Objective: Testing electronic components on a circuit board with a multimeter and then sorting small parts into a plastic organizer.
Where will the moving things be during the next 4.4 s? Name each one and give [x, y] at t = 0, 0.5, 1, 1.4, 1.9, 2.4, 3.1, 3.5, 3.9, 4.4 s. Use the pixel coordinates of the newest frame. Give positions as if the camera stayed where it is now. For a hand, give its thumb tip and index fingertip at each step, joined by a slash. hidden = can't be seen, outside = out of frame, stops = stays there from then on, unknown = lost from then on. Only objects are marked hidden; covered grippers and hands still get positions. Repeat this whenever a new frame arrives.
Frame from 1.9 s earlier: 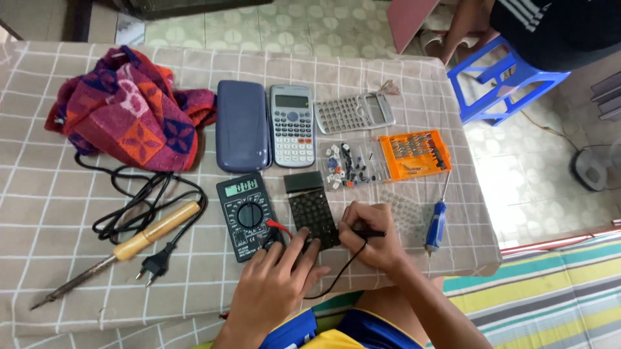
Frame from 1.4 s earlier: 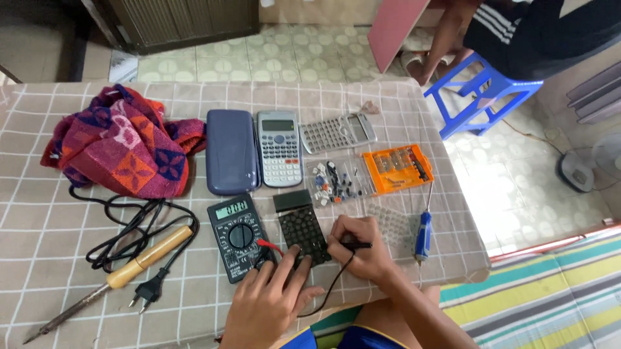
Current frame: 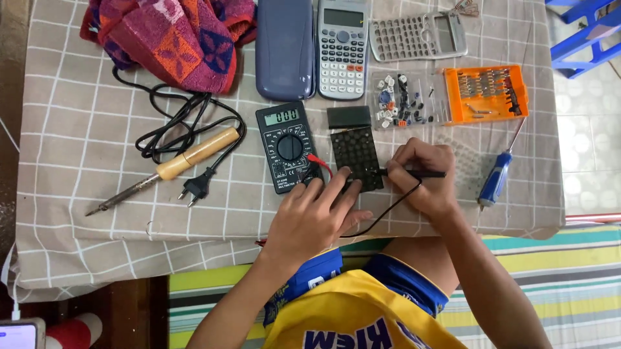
black multimeter test probe: [413, 174] [412, 176] [414, 175] [417, 188] [416, 189] stops
left hand: [370, 211]/[359, 183] [370, 211]/[357, 184] [368, 210]/[354, 184] [365, 210]/[355, 184] [365, 208]/[354, 183] [367, 211]/[356, 184] [364, 213]/[357, 184] [366, 209]/[359, 182] [362, 206]/[357, 182] [357, 204]/[353, 182]
right hand: [387, 162]/[398, 174] [384, 164]/[396, 179] [387, 166]/[398, 179] [393, 175]/[400, 188] [390, 174]/[399, 187] stops

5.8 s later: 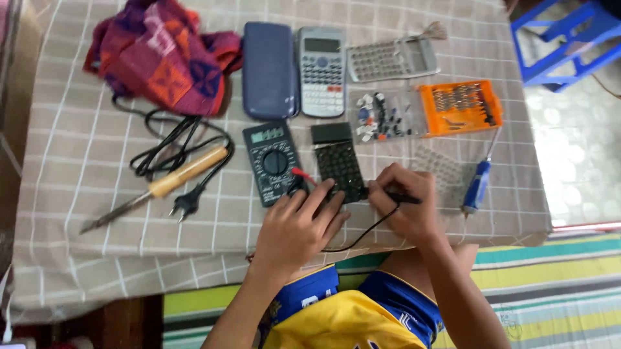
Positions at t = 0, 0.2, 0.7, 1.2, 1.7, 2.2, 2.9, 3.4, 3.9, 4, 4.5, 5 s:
black multimeter test probe: [394, 196] [397, 194] [395, 199] [394, 202] [391, 204] [393, 204] [394, 203] [393, 202] [401, 203] [412, 208] [403, 209] [401, 209]
left hand: [346, 212]/[344, 194] [346, 209]/[342, 193] [345, 210]/[340, 195] [341, 214]/[345, 193] [343, 215]/[344, 195] [343, 216]/[342, 194] [353, 223]/[343, 195] [352, 226]/[342, 196] [351, 224]/[342, 197] [350, 222]/[341, 196] [348, 218]/[340, 194] [348, 217]/[343, 193]
right hand: [369, 182]/[379, 195] [374, 179]/[382, 193] [370, 185]/[381, 198] [368, 188]/[379, 202] [364, 192]/[375, 206] [366, 194]/[378, 207] [368, 193]/[379, 207] [367, 192]/[378, 205] [376, 189]/[387, 202] [388, 196]/[397, 208] [378, 193]/[387, 206] [378, 193]/[386, 207]

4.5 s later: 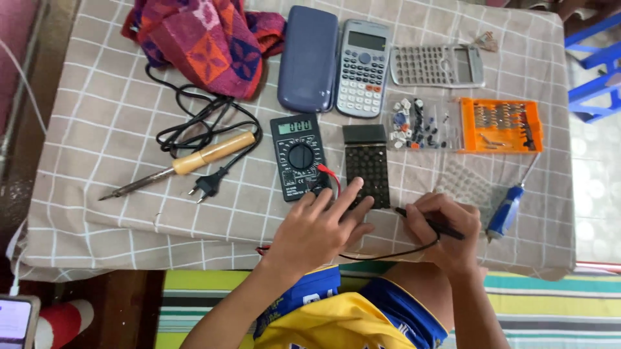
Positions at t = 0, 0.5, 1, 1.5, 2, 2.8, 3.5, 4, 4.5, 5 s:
black multimeter test probe: [431, 224] [428, 223] [425, 221] [424, 221] [423, 219] [420, 217] [426, 219] [425, 224] [427, 222] [423, 218]
right hand: [407, 203]/[414, 218] [406, 203]/[412, 219] [404, 205]/[412, 219] [403, 205]/[413, 220] [401, 204]/[410, 217] [399, 203]/[409, 217] [404, 204]/[411, 218] [399, 206]/[407, 218] [403, 206]/[408, 215] [397, 202]/[405, 209]

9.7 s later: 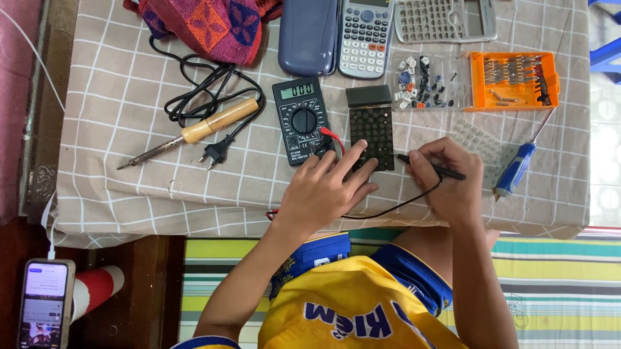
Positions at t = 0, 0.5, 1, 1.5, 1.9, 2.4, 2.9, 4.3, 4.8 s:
black multimeter test probe: [433, 168] [433, 167] [433, 167] [429, 160] [429, 163] [430, 162] [429, 162] [432, 163] [432, 139]
left hand: [376, 181]/[373, 161] [376, 182]/[373, 161] [376, 182]/[372, 161] [377, 183]/[373, 160] [377, 183]/[373, 160] [377, 183]/[373, 159] [378, 185]/[373, 159] [378, 183]/[375, 159] [349, 197]/[342, 162]
right hand: [405, 152]/[410, 162] [406, 151]/[409, 161] [406, 152]/[411, 162] [404, 144]/[410, 154] [407, 143]/[410, 153] [406, 144]/[410, 154] [407, 144]/[410, 154] [410, 145]/[412, 154] [416, 137]/[405, 138]

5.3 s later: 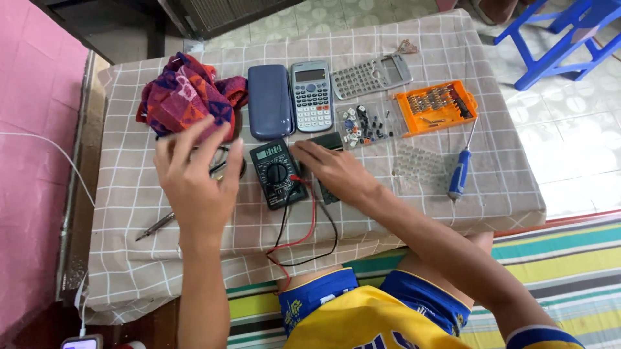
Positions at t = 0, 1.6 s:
black multimeter test probe: [305, 163] [285, 169]
pink, orange and purple patterned towel: [189, 97] [284, 21]
left hand: [239, 141]/[227, 127] outside/[204, 14]
right hand: [318, 160]/[293, 151] outside/[332, 1]

